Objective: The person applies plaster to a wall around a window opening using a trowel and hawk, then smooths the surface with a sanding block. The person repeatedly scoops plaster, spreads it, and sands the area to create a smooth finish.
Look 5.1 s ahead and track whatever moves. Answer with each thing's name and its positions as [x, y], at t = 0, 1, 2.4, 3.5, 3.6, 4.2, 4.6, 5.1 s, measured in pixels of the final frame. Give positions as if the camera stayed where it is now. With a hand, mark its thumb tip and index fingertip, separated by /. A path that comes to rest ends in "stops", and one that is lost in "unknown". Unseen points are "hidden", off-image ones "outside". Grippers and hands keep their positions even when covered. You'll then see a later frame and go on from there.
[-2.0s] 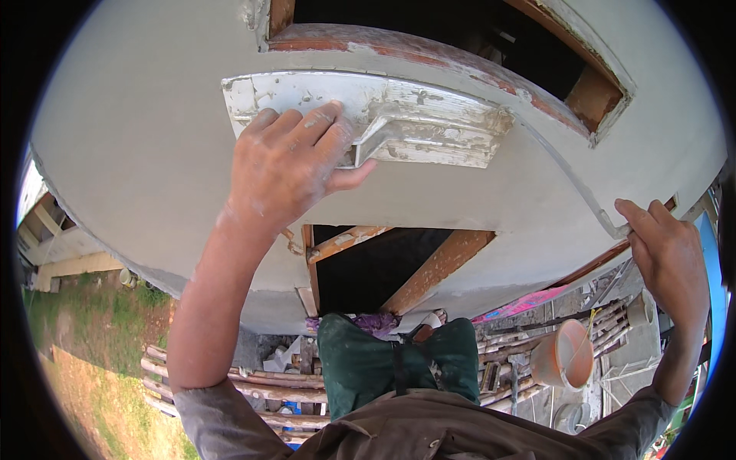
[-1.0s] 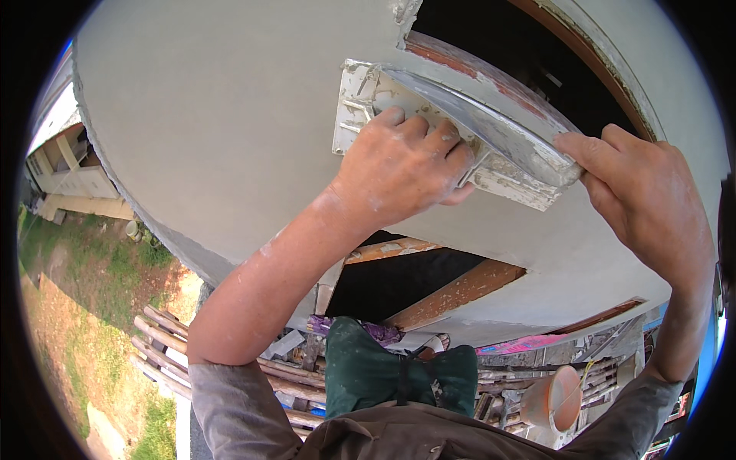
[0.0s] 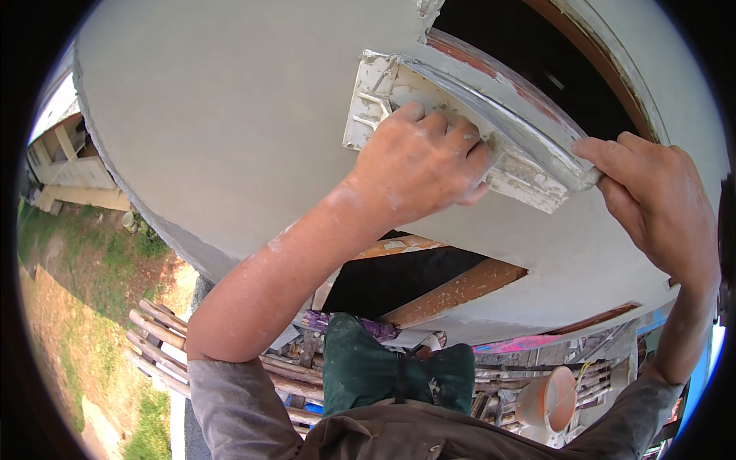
white rectangular plastering float: [466, 121] [472, 137] [474, 142] [473, 140] [474, 141] [475, 140] [476, 143] [465, 126]
pointed metal trowel with wooden handle: [517, 129] [597, 219] [580, 274] [573, 280] [573, 281] [577, 279] [628, 244] [547, 138]
left hand: [472, 179]/[461, 155] [456, 179]/[453, 146] [447, 178]/[446, 149] [447, 177]/[444, 148] [451, 177]/[441, 149] [449, 175]/[446, 148] [451, 178]/[451, 146] [472, 178]/[456, 153]
right hand: [618, 175]/[594, 144] [654, 282]/[646, 256] [589, 327]/[589, 304] [580, 327]/[581, 309] [579, 326]/[581, 309] [583, 328]/[584, 312] [635, 308]/[642, 279] [632, 204]/[627, 150]

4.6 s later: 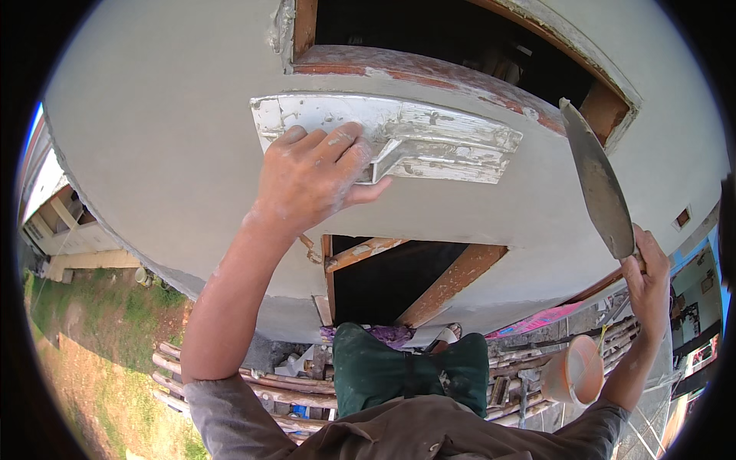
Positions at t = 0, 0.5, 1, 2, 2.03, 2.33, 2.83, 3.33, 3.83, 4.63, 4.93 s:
white rectangular plastering float: [385, 138] [369, 126] [372, 123] [367, 127] [369, 127] [370, 122] stops
pointed metal trowel with wooden handle: [603, 193] [440, 110] [412, 97] [435, 108] [445, 111] [525, 131] [423, 95] [557, 148] [415, 97] [389, 103] [446, 111]
left hand: [375, 178]/[356, 151] [393, 172]/[366, 155] [397, 174]/[370, 154] stops
right hand: [628, 263]/[628, 228] [561, 146]/[531, 87] [530, 106]/[501, 53] [569, 122]/[528, 79] [573, 132]/[531, 88] [636, 181]/[614, 136] [542, 95]/[496, 55] [652, 202]/[635, 159] [541, 102]/[496, 62] [512, 104]/[470, 62] [567, 149]/[536, 109]

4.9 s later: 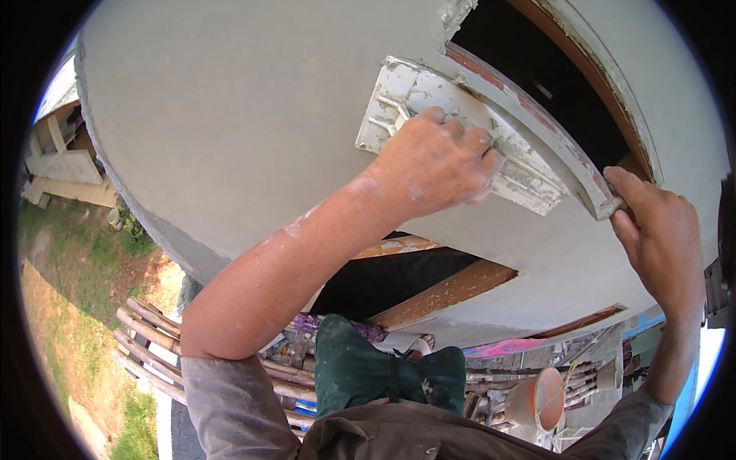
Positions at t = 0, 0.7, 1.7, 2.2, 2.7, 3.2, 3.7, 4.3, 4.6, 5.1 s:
white rectangular plastering float: [469, 127] [469, 127] [477, 178] [541, 231] [410, 299] [387, 319] [376, 327] [377, 329] [406, 320] [393, 326]
pointed metal trowel with wooden handle: [546, 147] [536, 140] [600, 280] [599, 276] [536, 327] [618, 237] [619, 221] [637, 250] [627, 258] [609, 246]
left hand: [477, 181]/[465, 160] [475, 182]/[465, 160] [440, 199]/[450, 178] [513, 248]/[533, 234] [387, 333]/[383, 318] [370, 348]/[363, 332] [359, 356]/[349, 343] [363, 355]/[354, 343] [386, 349]/[380, 335] [376, 356]/[370, 339]
right hand: [625, 209]/[614, 175] [614, 197]/[606, 162] [571, 310]/[570, 315] [567, 280]/[564, 283] [523, 352]/[521, 349] [599, 262]/[588, 258] [594, 238]/[580, 248] [618, 254]/[603, 260] [598, 275]/[589, 271] [584, 279]/[586, 277]

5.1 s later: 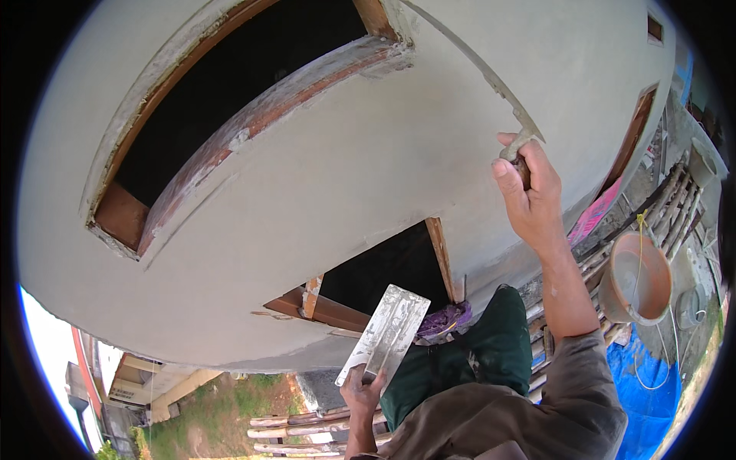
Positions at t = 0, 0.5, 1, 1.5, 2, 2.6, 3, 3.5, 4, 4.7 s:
white rectangular plastering float: [384, 338] [407, 332] [398, 335] [385, 274] [339, 170] [352, 152] [352, 150] [344, 149] [345, 142] [347, 141]
pointed metal trowel with wooden handle: [489, 78] [511, 115] [507, 110] [590, 93] [509, 22] [545, 15] [546, 14] [539, 11] [525, 19] [523, 19]
left hand: [384, 372]/[367, 362] [401, 366]/[386, 355] [391, 368]/[379, 356] [372, 328]/[341, 317] [346, 222]/[310, 216] [367, 198]/[332, 185] [366, 198]/[331, 185] [356, 197]/[328, 182] [356, 191]/[324, 175] [358, 189]/[323, 175]
right hand: [493, 163]/[505, 150] [564, 179]/[576, 157] [563, 177]/[578, 165] [502, 183]/[507, 174] [453, 93]/[455, 98] [482, 81]/[483, 84] [481, 82]/[483, 86] [477, 79]/[478, 85] [466, 77]/[471, 84] [465, 76]/[470, 82]

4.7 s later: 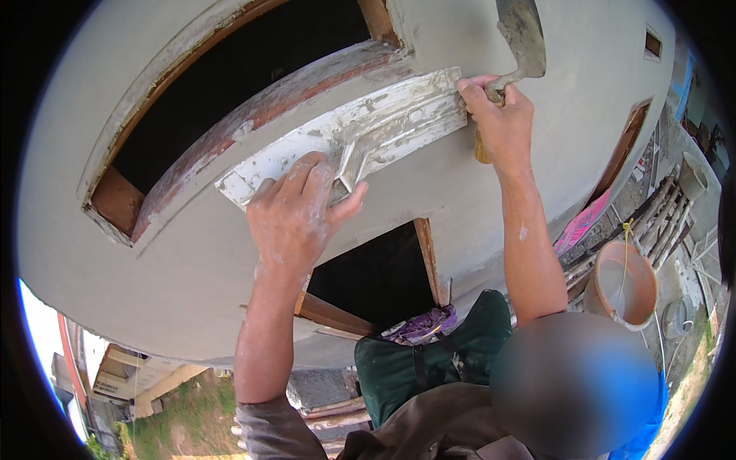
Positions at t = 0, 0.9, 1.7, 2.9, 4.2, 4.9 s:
pointed metal trowel with wooden handle: [522, 32] [528, 14] [525, 27] [501, 28] [500, 11] [498, 27]
left hand: [355, 185]/[323, 169] [367, 186]/[335, 175] [357, 181]/[325, 177] [356, 176]/[323, 164] [366, 170]/[342, 118] [359, 174]/[339, 118]

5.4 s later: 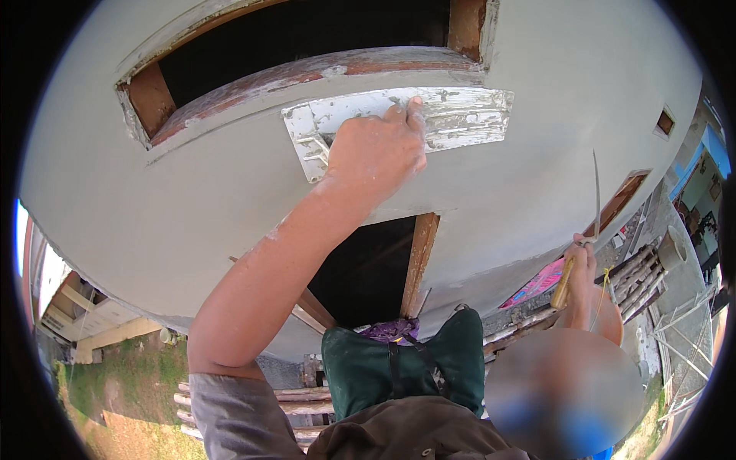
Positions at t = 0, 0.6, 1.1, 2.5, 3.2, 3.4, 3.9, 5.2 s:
pointed metal trowel with wooden handle: [597, 205] [490, 116] [404, 111] [548, 120] [593, 272] [579, 178] [373, 123] [530, 122]
left hand: [411, 153]/[409, 99] [411, 143]/[410, 110] [416, 142]/[417, 127] [415, 153]/[413, 102] [410, 148]/[406, 98] [414, 152]/[412, 104] [444, 140]/[433, 118] [415, 153]/[412, 102]
right hand: [575, 237]/[573, 235] [583, 142]/[583, 102] [500, 98]/[492, 51] [614, 143]/[625, 119] [620, 293]/[625, 292] [631, 231]/[635, 216] [472, 121]/[485, 81] [601, 145]/[615, 125]

